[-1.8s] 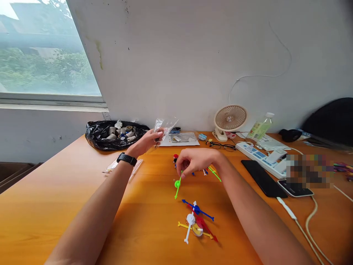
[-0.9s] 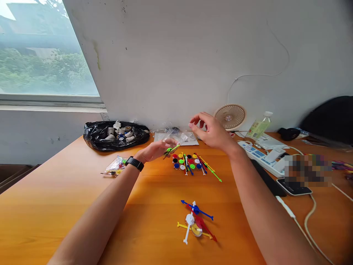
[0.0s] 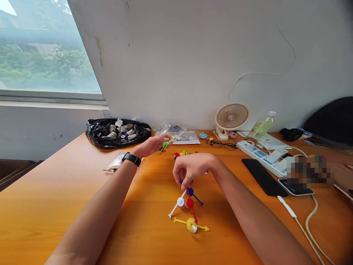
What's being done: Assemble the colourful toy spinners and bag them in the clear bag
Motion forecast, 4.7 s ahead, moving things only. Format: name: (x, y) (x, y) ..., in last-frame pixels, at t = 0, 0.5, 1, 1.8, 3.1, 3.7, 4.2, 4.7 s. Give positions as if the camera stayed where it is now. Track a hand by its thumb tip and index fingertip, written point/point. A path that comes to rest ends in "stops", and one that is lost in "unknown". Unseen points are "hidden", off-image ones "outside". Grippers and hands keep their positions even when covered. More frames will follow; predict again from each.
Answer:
clear zip bag: (172, 137) (174, 141) (176, 144) (176, 144) (169, 155) (165, 150) (159, 155) (162, 156)
green toy spinner: (166, 144) (168, 150) (171, 152) (172, 150) hidden hidden hidden hidden
blue and red toy spinner pair: (190, 197) (187, 150) (195, 127) (184, 137) (167, 158) (163, 155) (160, 161) (162, 161)
white toy spinner: (181, 202) (169, 191) (169, 191) (169, 191) (169, 191) (169, 191) (166, 194) (167, 146)
left hand: (168, 140)/(173, 140) (169, 146)/(177, 145) (173, 149)/(183, 147) (177, 148)/(186, 143) (170, 150)/(176, 135) (161, 139)/(164, 140) (160, 141)/(161, 138) (160, 141)/(162, 142)
right hand: (185, 197)/(183, 188) (193, 140)/(193, 137) (199, 119)/(201, 119) (185, 130)/(186, 131) (183, 142)/(181, 143) (183, 144)/(179, 142) (168, 202)/(167, 200) (167, 143)/(167, 140)

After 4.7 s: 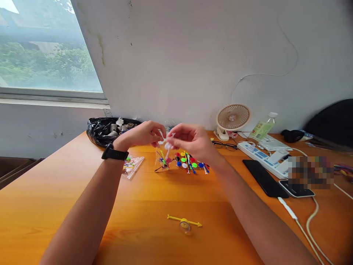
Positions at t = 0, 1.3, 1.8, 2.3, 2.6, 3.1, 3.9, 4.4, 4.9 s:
clear zip bag: (163, 156) (164, 157) (164, 155) (169, 156) (168, 158) (168, 160) (170, 157) (168, 154) (165, 143)
blue and red toy spinner pair: (163, 160) (165, 161) (163, 158) (168, 161) (168, 162) (169, 164) (170, 160) (167, 158) (160, 146)
white toy spinner: (168, 146) (172, 160) (174, 160) (177, 161) (177, 162) (177, 164) (180, 160) (177, 157) (170, 149)
yellow toy spinner with clear base: (185, 223) (185, 224) (167, 201) (173, 144) (172, 155) (171, 160) (171, 161) (168, 159) (161, 149)
left hand: (162, 140)/(163, 141) (161, 146)/(160, 145) (163, 147)/(162, 147) (165, 148)/(165, 148) (166, 148)/(165, 148) (168, 149)/(167, 150) (167, 144)/(165, 145) (164, 138)/(162, 139) (165, 124)/(163, 119)
right hand: (169, 143)/(168, 140) (182, 222)/(174, 218) (165, 196)/(167, 192) (174, 136)/(175, 138) (174, 144)/(170, 145) (176, 141)/(172, 143) (184, 147)/(184, 150) (184, 140)/(182, 144) (178, 130)/(178, 129)

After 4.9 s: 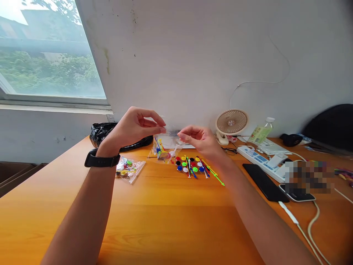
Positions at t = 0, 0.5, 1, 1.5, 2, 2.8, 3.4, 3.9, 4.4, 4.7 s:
clear zip bag: (167, 148) (179, 147) (182, 147) (187, 147) (183, 152) (180, 154) (183, 152) (185, 147) stops
blue and red toy spinner pair: (163, 152) (176, 154) (178, 152) (184, 154) (181, 158) (177, 161) (180, 158) (182, 153) stops
white toy spinner: (173, 154) (188, 154) (189, 152) (195, 151) (191, 154) (188, 160) (191, 157) (194, 154) (193, 153) (195, 151)
yellow toy spinner with clear base: (164, 155) (179, 157) (180, 154) (187, 156) (183, 160) (180, 163) (182, 159) (184, 155) stops
left hand: (167, 131)/(165, 125) (168, 134)/(165, 132) (170, 132)/(172, 133) (184, 133)/(181, 134) (184, 140)/(181, 142) (182, 142)/(180, 145) (180, 138)/(176, 139) (178, 135)/(179, 127) (181, 136)/(179, 134) (176, 132)/(177, 130)
right hand: (180, 136)/(179, 135) (191, 131)/(188, 128) (199, 131)/(196, 135) (192, 134)/(193, 125) (190, 138)/(189, 131) (188, 143)/(187, 146) (189, 138)/(187, 139) (192, 136)/(190, 137) (194, 135)/(191, 133) (198, 131)/(195, 128)

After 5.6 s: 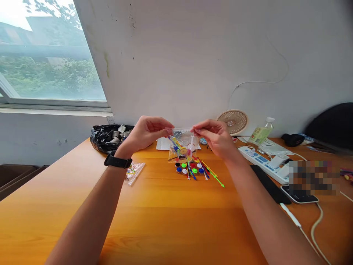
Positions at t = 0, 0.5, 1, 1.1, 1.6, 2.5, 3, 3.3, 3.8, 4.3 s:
white toy spinner: (191, 147) (188, 147) (190, 153) (189, 151) (185, 147) (190, 145) (192, 144) (190, 143) (189, 140) (189, 141)
left hand: (173, 132)/(173, 130) (177, 134)/(175, 127) (178, 137)/(177, 134) (177, 136)/(175, 134) (173, 132)/(171, 131) (182, 135)/(180, 129) (178, 131)/(173, 133) (176, 132)/(173, 131) (172, 130)/(172, 131) (178, 135)/(178, 136)
right hand: (195, 129)/(194, 128) (192, 133)/(193, 128) (188, 136)/(190, 138) (191, 134)/(192, 136) (194, 130)/(193, 131) (186, 134)/(184, 130) (192, 131)/(193, 133) (192, 132)/(191, 129) (193, 128)/(190, 129) (191, 132)/(188, 129)

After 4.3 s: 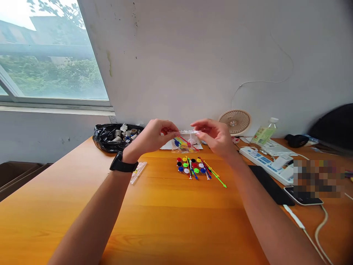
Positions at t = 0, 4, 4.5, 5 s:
clear zip bag: (185, 141) (128, 166) stops
red spinner disc: (179, 159) hidden (172, 164) (171, 168)
left hand: (181, 134)/(180, 135) (182, 158)/(182, 159) (173, 167)/(176, 165) (175, 172)/(178, 168)

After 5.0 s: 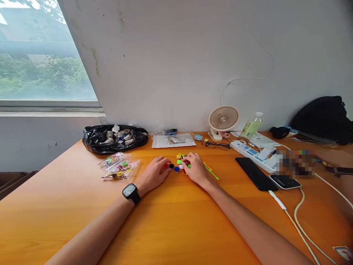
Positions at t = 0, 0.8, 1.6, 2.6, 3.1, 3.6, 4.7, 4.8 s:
red spinner disc: (166, 166) hidden (181, 190) (173, 193) stops
red spinner arrow: hidden hidden (176, 176) (168, 190) (170, 191) stops
left hand: (170, 169)/(173, 165) (178, 178)/(183, 168) (172, 173)/(175, 171) (177, 198)/(175, 193) (178, 198)/(175, 196) (177, 198)/(176, 196) (178, 198)/(177, 192) (177, 198)/(176, 193)
right hand: (184, 162)/(182, 164) (184, 160)/(182, 162) (186, 179)/(182, 178) (178, 191)/(175, 194) (180, 194)/(177, 201) (181, 193)/(176, 200) (180, 190)/(176, 193) (180, 190)/(176, 194)

